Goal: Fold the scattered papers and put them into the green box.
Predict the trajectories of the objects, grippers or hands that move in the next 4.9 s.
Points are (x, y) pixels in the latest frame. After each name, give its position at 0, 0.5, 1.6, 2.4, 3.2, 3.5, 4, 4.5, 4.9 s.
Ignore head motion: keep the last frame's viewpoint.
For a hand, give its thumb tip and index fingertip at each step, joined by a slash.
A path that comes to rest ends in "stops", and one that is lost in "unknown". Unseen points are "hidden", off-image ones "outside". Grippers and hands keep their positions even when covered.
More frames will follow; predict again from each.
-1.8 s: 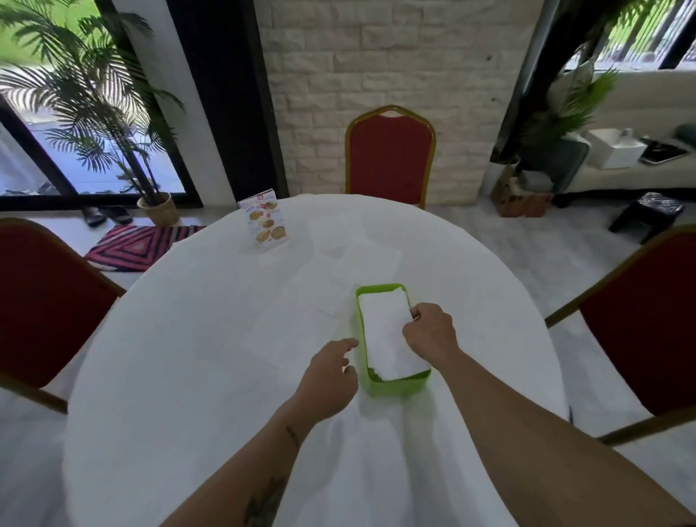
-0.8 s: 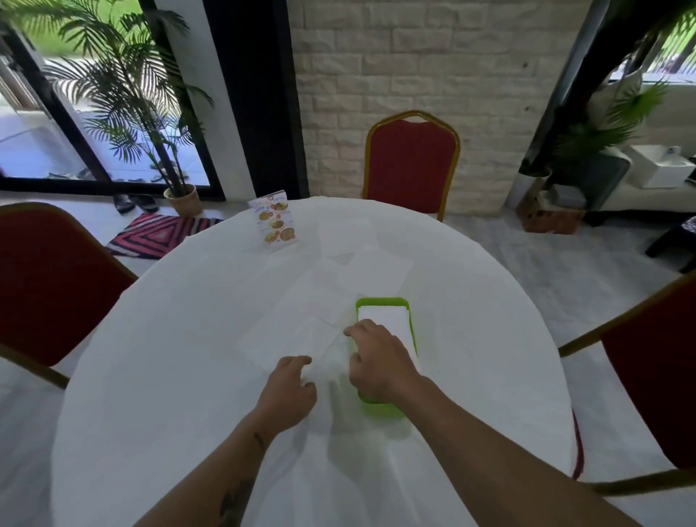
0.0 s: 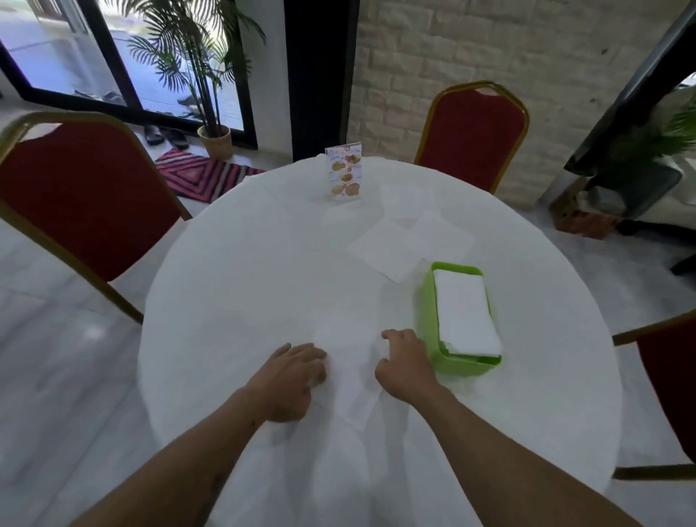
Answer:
white paper napkin: (350, 369) (329, 402) (302, 406) (368, 341) (477, 315) (473, 308) (461, 312) stops
white paper napkin: (389, 249) (389, 249) (389, 249) (389, 249) (389, 249) (389, 249) (389, 249) (389, 249) (379, 269)
left hand: (307, 383)/(327, 376) (282, 410)/(305, 386) (255, 425)/(277, 383) (320, 366)/(337, 338) (446, 339)/(458, 309) (451, 347)/(454, 316) (389, 281)/(402, 266) (370, 261)/(376, 242) (361, 286)/(367, 270)
right hand: (387, 364)/(385, 334) (367, 398)/(376, 374) (330, 405)/(335, 379) (391, 328)/(384, 329) (491, 311)/(491, 285) (473, 338)/(463, 315) (438, 271)/(430, 250) (408, 250)/(408, 235) (406, 252)/(406, 236)

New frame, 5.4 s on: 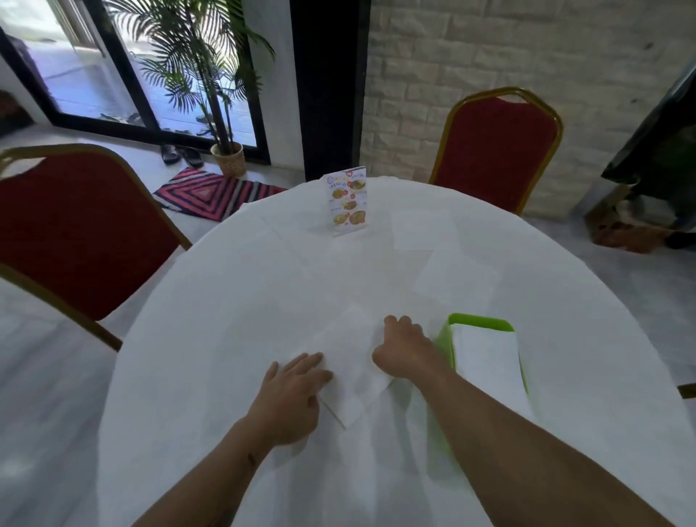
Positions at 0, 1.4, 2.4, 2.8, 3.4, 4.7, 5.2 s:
white paper napkin: (350, 364) (325, 424) (320, 425) (406, 372) (453, 373) (439, 389) (439, 389)
left hand: (312, 390)/(334, 365) (282, 447)/(305, 411) (286, 457)/(303, 417) (331, 405)/(342, 374) (474, 419)/(465, 375) (446, 278)/(442, 271) (446, 292)/(443, 290)
right hand: (384, 349)/(387, 330) (329, 419)/(326, 409) (328, 429)/(323, 428) (423, 371)/(412, 369) (521, 391)/(513, 365) (512, 287)/(505, 270) (486, 272)/(488, 269)

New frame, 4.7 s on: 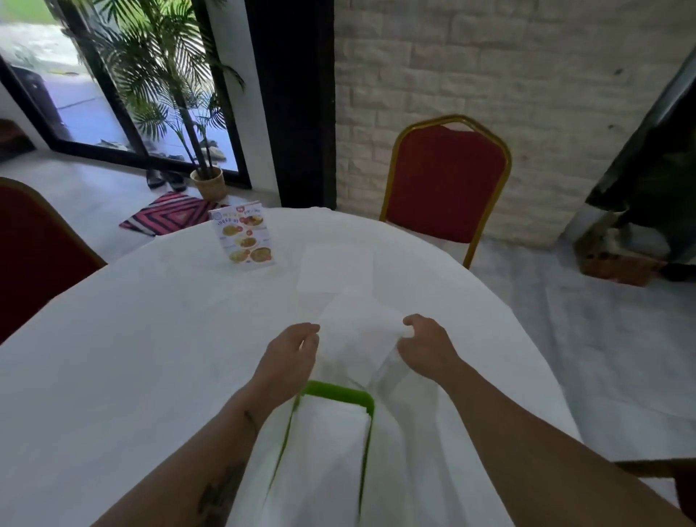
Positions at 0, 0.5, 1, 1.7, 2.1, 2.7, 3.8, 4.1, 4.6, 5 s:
white paper napkin: (360, 335) (358, 344) (339, 350) (351, 331) (334, 355) (342, 437) (343, 458) stops
left hand: (314, 334)/(319, 324) (330, 347)/(334, 343) (298, 360)/(304, 327) (299, 344)/(305, 320) (278, 351)/(281, 323) (274, 490)/(284, 432) (275, 415)/(288, 372) (297, 337)/(302, 306) (307, 316)/(309, 283) (306, 320)/(319, 300)
right hand: (402, 344)/(405, 322) (382, 323)/(382, 322) (365, 339)/(368, 322) (366, 320)/(367, 316) (341, 384)/(343, 375) (345, 508)/(344, 491) (353, 394)/(346, 378) (375, 324)/(367, 317) (374, 291)/(382, 277) (358, 284)/(356, 279)

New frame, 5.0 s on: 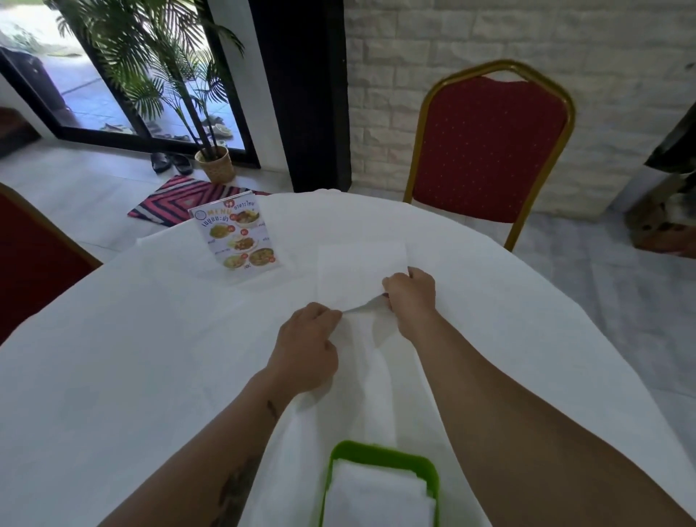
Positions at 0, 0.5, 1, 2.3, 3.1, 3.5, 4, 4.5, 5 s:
green plastic box: (381, 491) (381, 491) (381, 491) (381, 491) (381, 491) (381, 491) (372, 502) (519, 518) outside
white paper napkin: (361, 276) (367, 297) (367, 300) outside outside outside outside outside outside
left hand: (324, 340)/(339, 311) (307, 338)/(318, 304) (326, 362)/(355, 327) outside outside outside outside outside outside
right hand: (389, 289)/(387, 282) (360, 340)/(359, 310) (376, 311)/(373, 313) outside outside outside outside outside outside

